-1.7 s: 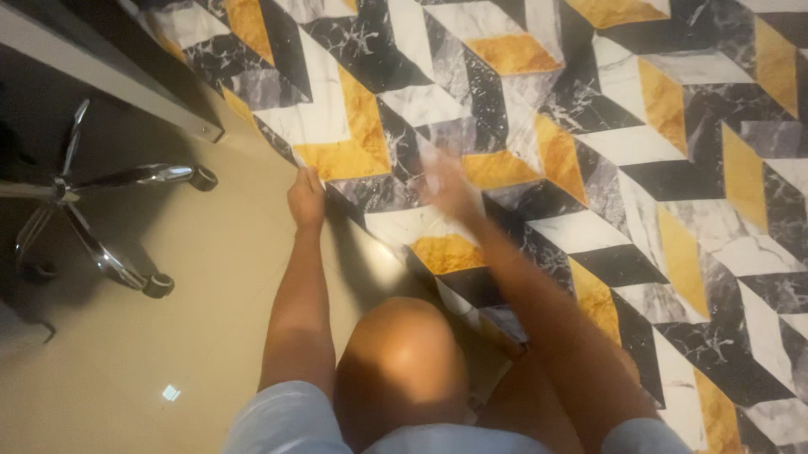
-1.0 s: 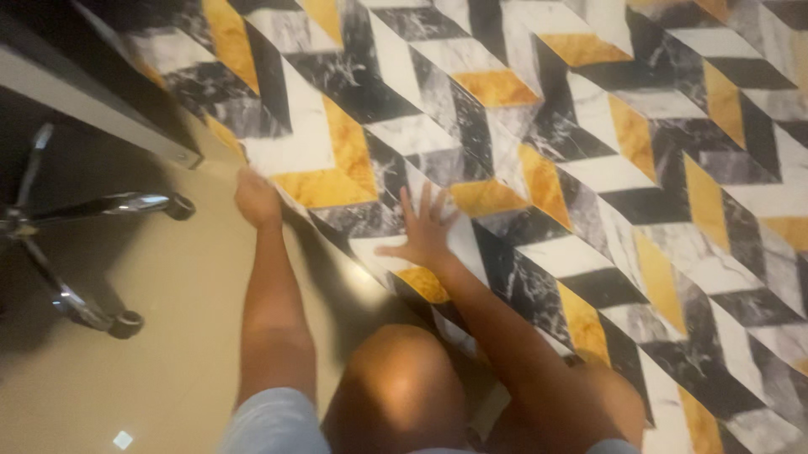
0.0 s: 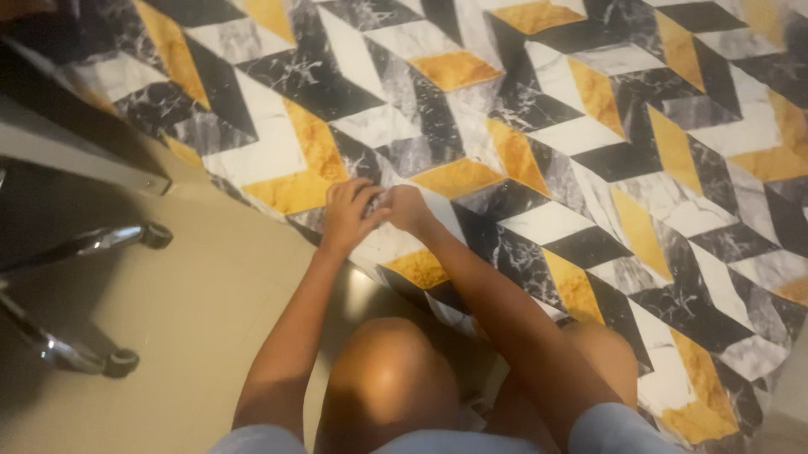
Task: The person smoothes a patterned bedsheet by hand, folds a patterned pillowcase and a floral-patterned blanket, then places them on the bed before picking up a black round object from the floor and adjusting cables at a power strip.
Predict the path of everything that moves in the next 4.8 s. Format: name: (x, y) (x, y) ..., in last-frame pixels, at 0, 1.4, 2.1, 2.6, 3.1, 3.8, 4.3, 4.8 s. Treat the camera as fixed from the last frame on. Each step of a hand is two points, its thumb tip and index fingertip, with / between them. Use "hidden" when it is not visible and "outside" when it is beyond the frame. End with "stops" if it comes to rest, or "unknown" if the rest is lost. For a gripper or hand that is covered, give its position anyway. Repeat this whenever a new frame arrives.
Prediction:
left hand: (385, 211)/(377, 191) (553, 277)/(573, 245) outside/(543, 330) unknown
right hand: (383, 208)/(393, 207) (567, 252)/(572, 235) outside unknown

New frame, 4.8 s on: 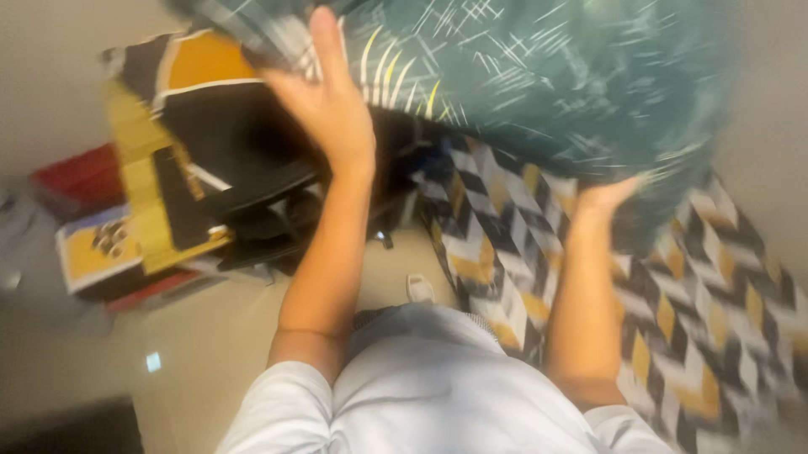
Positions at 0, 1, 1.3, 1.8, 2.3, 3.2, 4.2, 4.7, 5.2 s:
teal leaf-print pillow: (530, 82) (586, 241) (616, 282) (637, 313) (640, 329) (611, 301) (659, 255) (740, 347) (643, 323)
left hand: (320, 28)/(287, 20) (648, 358)/(649, 352) (656, 354)/(656, 347) (648, 223)/(634, 221) (669, 219)/(663, 210) (640, 172)/(643, 191) (593, 214)/(587, 215) (600, 260)/(596, 260) (692, 294)/(702, 308)
right hand: (634, 144)/(635, 123) (659, 334)/(684, 321) (692, 363)/(699, 357) (751, 413)/(737, 414) outside (673, 403)/(699, 402) (698, 330)/(721, 315) outside (676, 410)/(639, 379)

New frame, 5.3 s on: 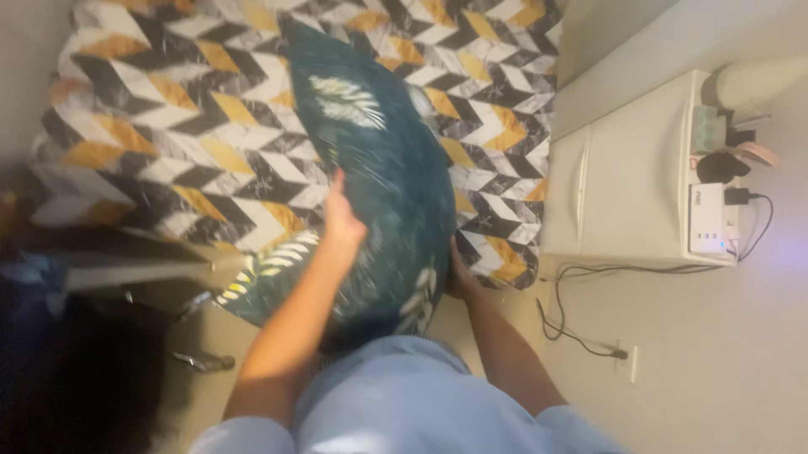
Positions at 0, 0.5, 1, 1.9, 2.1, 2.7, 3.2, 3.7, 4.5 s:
teal leaf-print pillow: (379, 202) (398, 231) (419, 216) (410, 215) (409, 215) (415, 222) (415, 192) (401, 214) (386, 219)
left hand: (342, 168)/(364, 163) (341, 216)/(335, 216) (356, 262)/(334, 233) (348, 223)/(343, 220) (345, 215)/(341, 215) (344, 218)/(336, 223) (291, 184)/(282, 188) (255, 197)/(247, 196) (463, 199)/(456, 200)
right hand: (454, 238)/(425, 245) (461, 233)/(448, 243) (486, 231)/(494, 193) (440, 274)/(446, 244) (470, 268)/(472, 242) (512, 253)/(515, 250) (561, 148)/(548, 162) (555, 88)/(539, 87) (524, 139)/(535, 136)

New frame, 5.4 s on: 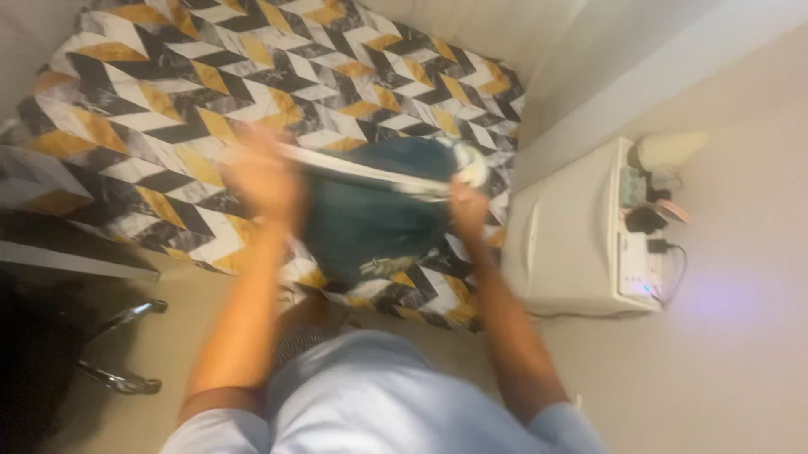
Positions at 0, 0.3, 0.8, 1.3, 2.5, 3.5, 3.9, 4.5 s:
teal leaf-print pillow: (379, 208) (413, 195) (393, 170) (442, 176) (476, 152) (497, 177) (629, 76) (517, 98)
left hand: (271, 131)/(279, 133) (260, 86)/(268, 99) (312, 195)/(306, 181) (392, 161)/(367, 146) (433, 87)/(397, 87) (501, 170)/(484, 172) (608, 41)/(573, 47) (506, 182)/(498, 168)
right hand: (521, 147)/(512, 169) (589, 121)/(578, 131) (512, 124)/(512, 129) (548, 142)/(547, 140) (542, 262)/(519, 255) (555, 238)/(543, 236) (676, 138)/(667, 132) (582, 182)/(585, 192)

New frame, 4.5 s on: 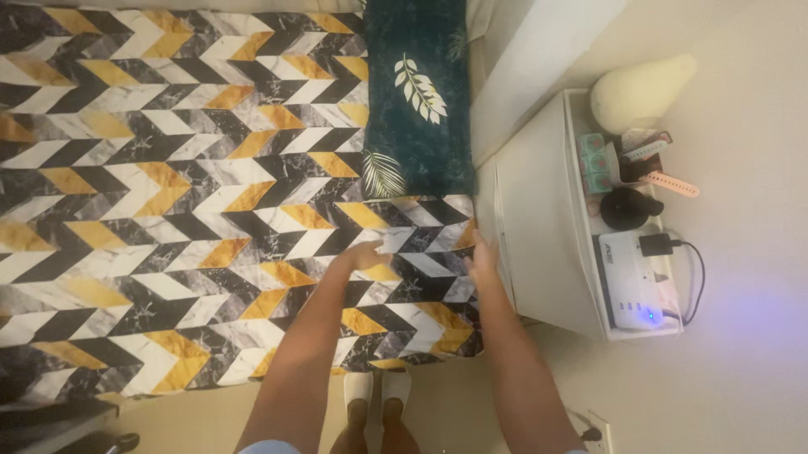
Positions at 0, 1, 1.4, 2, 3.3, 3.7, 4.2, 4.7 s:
left hand: (394, 258)/(385, 238) outside outside outside outside outside outside outside
right hand: (478, 227)/(490, 230) (235, 379)/(231, 368) outside outside outside outside outside/(6, 307) (203, 412)/(192, 399)

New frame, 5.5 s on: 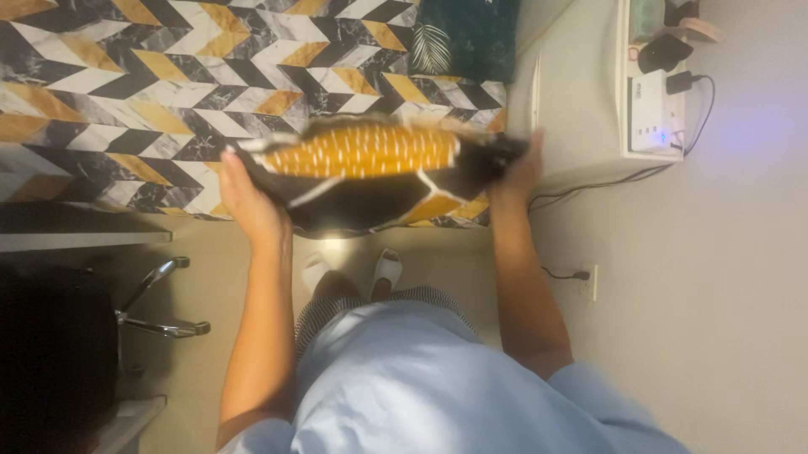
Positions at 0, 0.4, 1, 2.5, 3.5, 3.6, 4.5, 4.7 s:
dark gray and orange geometric pillow: (372, 174) (390, 182) (456, 176) (458, 146) (464, 129) (459, 133) stops
left hand: (225, 157)/(242, 145) (271, 138)/(281, 127) (375, 135)/(383, 141) (418, 168)/(399, 162) (420, 182)/(418, 178) (408, 183)/(408, 181) (149, 341)/(148, 327) (24, 393)/(22, 378)
right hand: (544, 133)/(520, 130) (499, 184)/(515, 187) (600, 135)/(594, 153) (492, 167)/(508, 169) (434, 181)/(442, 167) (426, 181)/(434, 164) (205, 265)/(194, 244) (72, 325)/(47, 301)

